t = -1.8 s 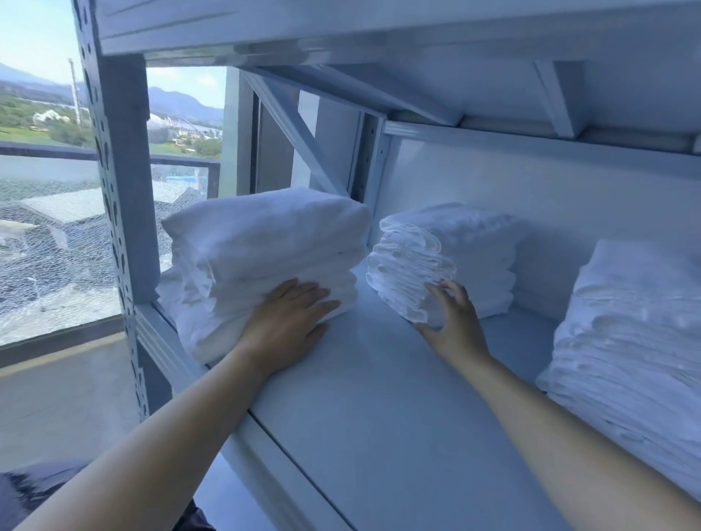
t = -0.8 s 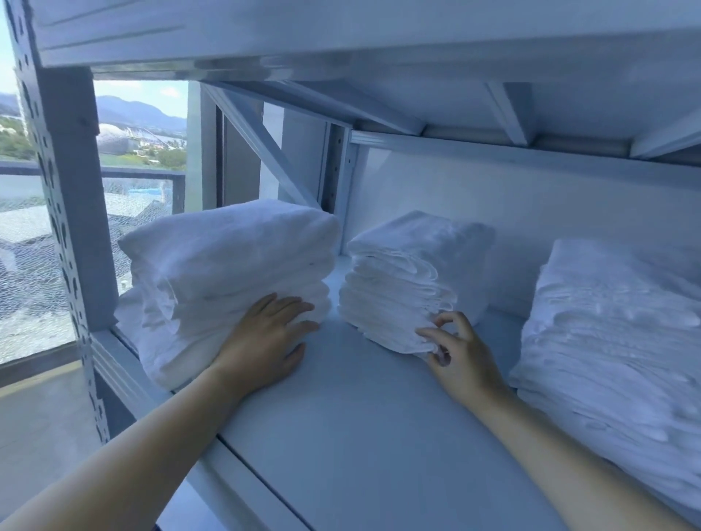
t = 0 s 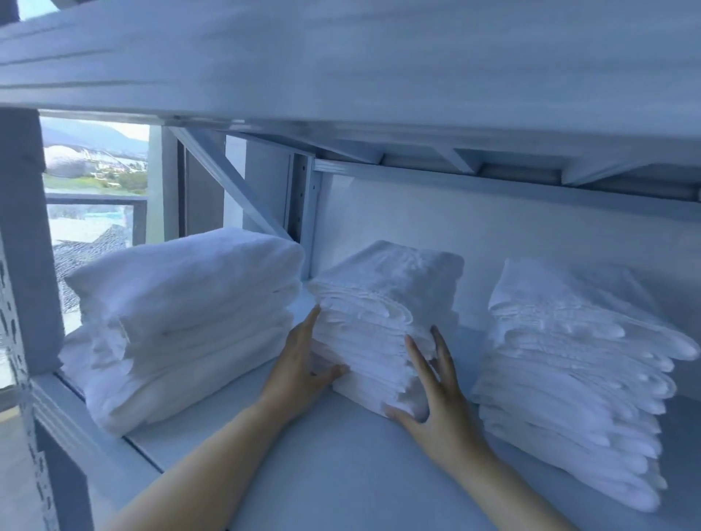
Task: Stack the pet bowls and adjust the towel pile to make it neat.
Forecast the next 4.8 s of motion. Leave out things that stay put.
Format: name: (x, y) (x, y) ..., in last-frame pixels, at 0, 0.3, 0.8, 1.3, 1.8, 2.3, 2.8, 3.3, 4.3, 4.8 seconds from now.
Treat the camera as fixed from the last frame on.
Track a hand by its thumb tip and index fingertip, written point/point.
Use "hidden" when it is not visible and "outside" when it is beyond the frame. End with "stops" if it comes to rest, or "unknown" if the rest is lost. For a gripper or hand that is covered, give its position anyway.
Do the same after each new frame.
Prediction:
stack of folded white towels: (383, 323) (383, 325) (383, 326) (371, 333) (350, 360) (350, 372) (352, 372) (320, 374) (291, 372) (289, 378)
left hand: (347, 366)/(318, 303) (346, 370)/(315, 302) (329, 361)/(318, 321) (317, 378)/(305, 335) (292, 427)/(266, 375) (283, 452)/(247, 392) (317, 425)/(281, 374) (261, 433)/(239, 385) (236, 445)/(225, 338) (299, 405)/(304, 328)
right hand: (382, 410)/(409, 338) (387, 415)/(408, 347) (393, 416)/(405, 353) (399, 430)/(399, 369) (392, 510)/(402, 425) outside/(448, 440) (399, 520)/(448, 397) outside/(386, 410) (268, 515)/(307, 399) (382, 501)/(413, 408)

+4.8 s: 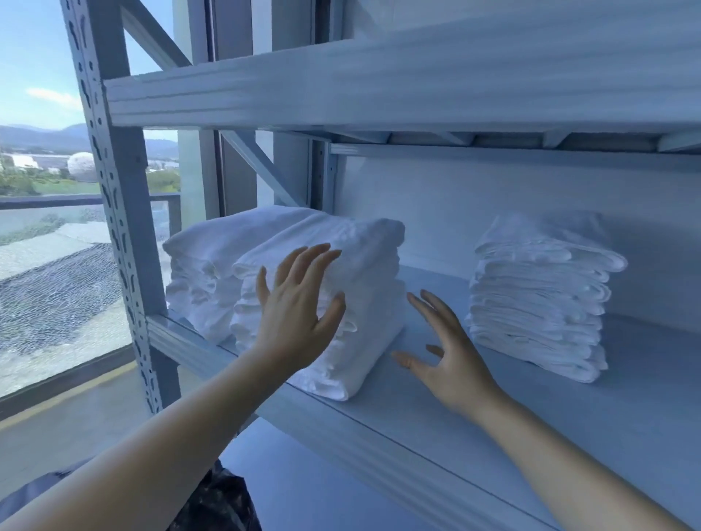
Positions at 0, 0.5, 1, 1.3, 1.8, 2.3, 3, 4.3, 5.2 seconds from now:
stack of folded white towels: (542, 296) (542, 296) (542, 296) (547, 296) (550, 298) (554, 297) (555, 308) (541, 344) (501, 362)
left hand: (339, 290)/(338, 252) (518, 319)/(505, 285) (505, 301)/(473, 278) (511, 316)/(483, 293) (528, 326)/(477, 298) (528, 335)/(496, 299) (536, 370)/(479, 324) (495, 412)/(473, 356) (440, 436)/(402, 347)
right hand: (392, 353)/(408, 295) (551, 352)/(570, 301) (593, 354)/(611, 307) (577, 361)/(597, 313) (578, 367)/(600, 316) (576, 372)/(598, 318) (592, 406)/(597, 345) (576, 454)/(597, 381) (593, 494)/(603, 371)

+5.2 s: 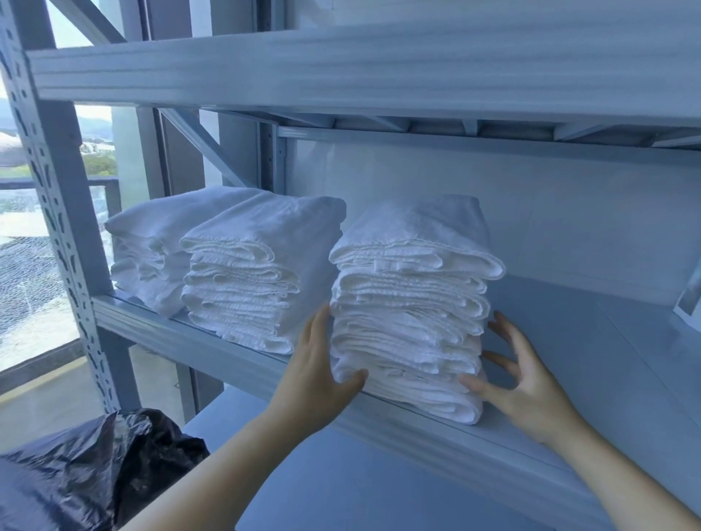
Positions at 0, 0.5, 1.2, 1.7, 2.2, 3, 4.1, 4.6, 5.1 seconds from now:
stack of folded white towels: (413, 307) (416, 304) (384, 295) (382, 291) (381, 291) (377, 290) (332, 286) (332, 286) hidden
left hand: (367, 370)/(336, 301) (391, 366)/(382, 286) (353, 347)/(348, 274) (357, 345)/(368, 270) (365, 333)/(371, 266) (372, 293)/(370, 244) (563, 391)/(562, 353) outside outside
right hand: (465, 387)/(488, 309) (449, 359)/(478, 286) (407, 357)/(430, 284) (409, 347)/(434, 273) (423, 323)/(464, 248) (385, 314)/(406, 245) (590, 403)/(607, 347) outside outside

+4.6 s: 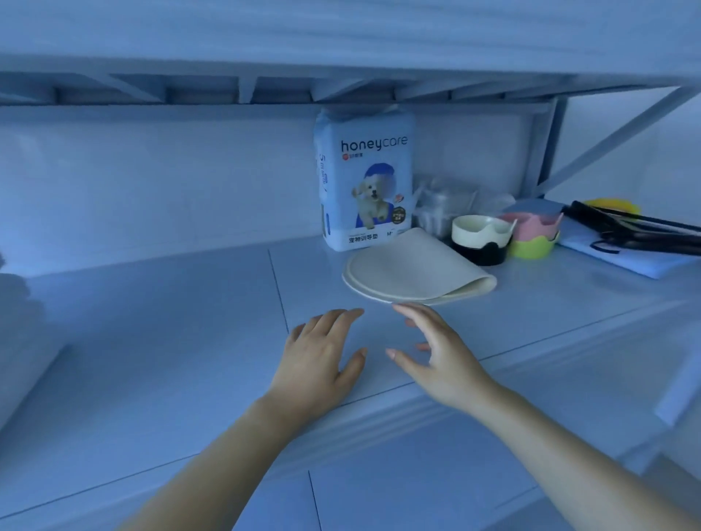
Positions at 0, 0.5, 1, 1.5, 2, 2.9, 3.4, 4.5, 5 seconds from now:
bunch of black hangers: (635, 232) (635, 232) (635, 232) (635, 232) (642, 242) (645, 240) (639, 243) (606, 244) (610, 241)
left hand: (364, 349)/(363, 311) (579, 331)/(564, 300) outside outside outside outside outside (682, 248)/(679, 230) (684, 247)/(678, 225)
right hand: (387, 346)/(391, 301) (585, 328)/(587, 290) outside outside outside outside outside outside outside

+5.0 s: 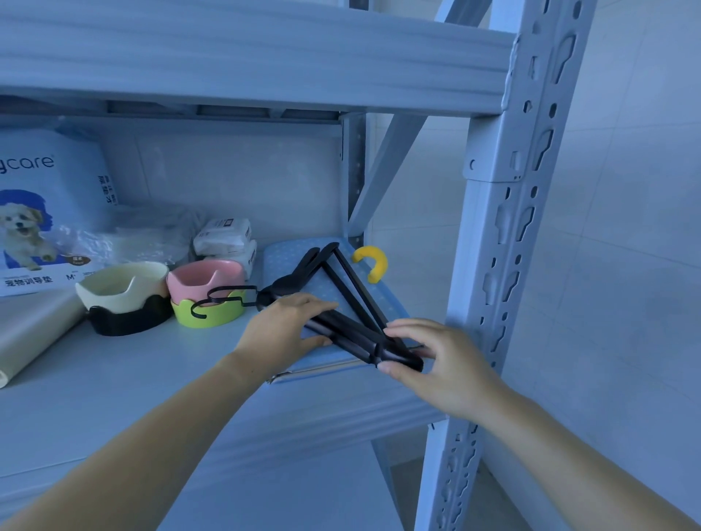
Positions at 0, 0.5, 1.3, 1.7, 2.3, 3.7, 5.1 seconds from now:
bunch of black hangers: (326, 307) (296, 292) (311, 289) (318, 287) (323, 281) (307, 257) (306, 271)
left hand: (331, 334)/(338, 300) (281, 313)/(296, 282) (295, 302)/(315, 277) (302, 300)/(321, 276) (308, 293)/(326, 270) (292, 269)/(309, 254) (320, 297)/(316, 262)
right hand: (380, 362)/(380, 325) (317, 323)/(322, 316) (340, 332)/(351, 320) (349, 322)/(349, 312) (358, 315)/(361, 308) (320, 288)/(323, 279) (353, 319)/(378, 280)

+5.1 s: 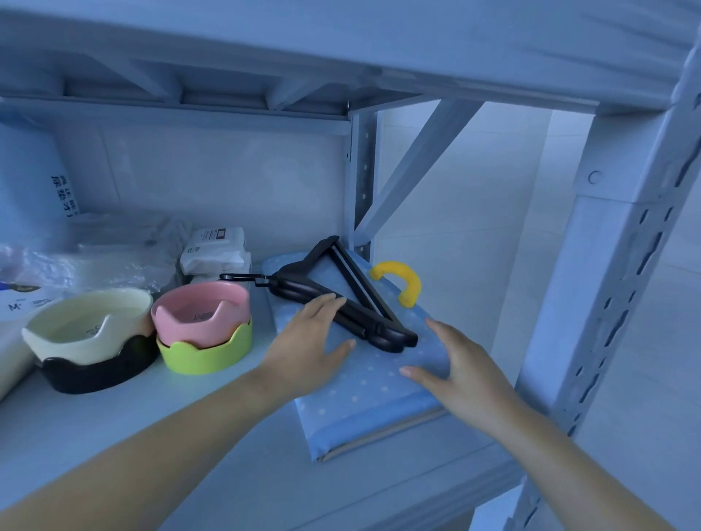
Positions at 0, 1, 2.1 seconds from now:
left hand: (355, 334)/(345, 288) (355, 382)/(335, 345) (328, 394)/(309, 357)
right hand: (401, 364)/(424, 310) (401, 385)/(418, 333) (414, 403)/(421, 360)

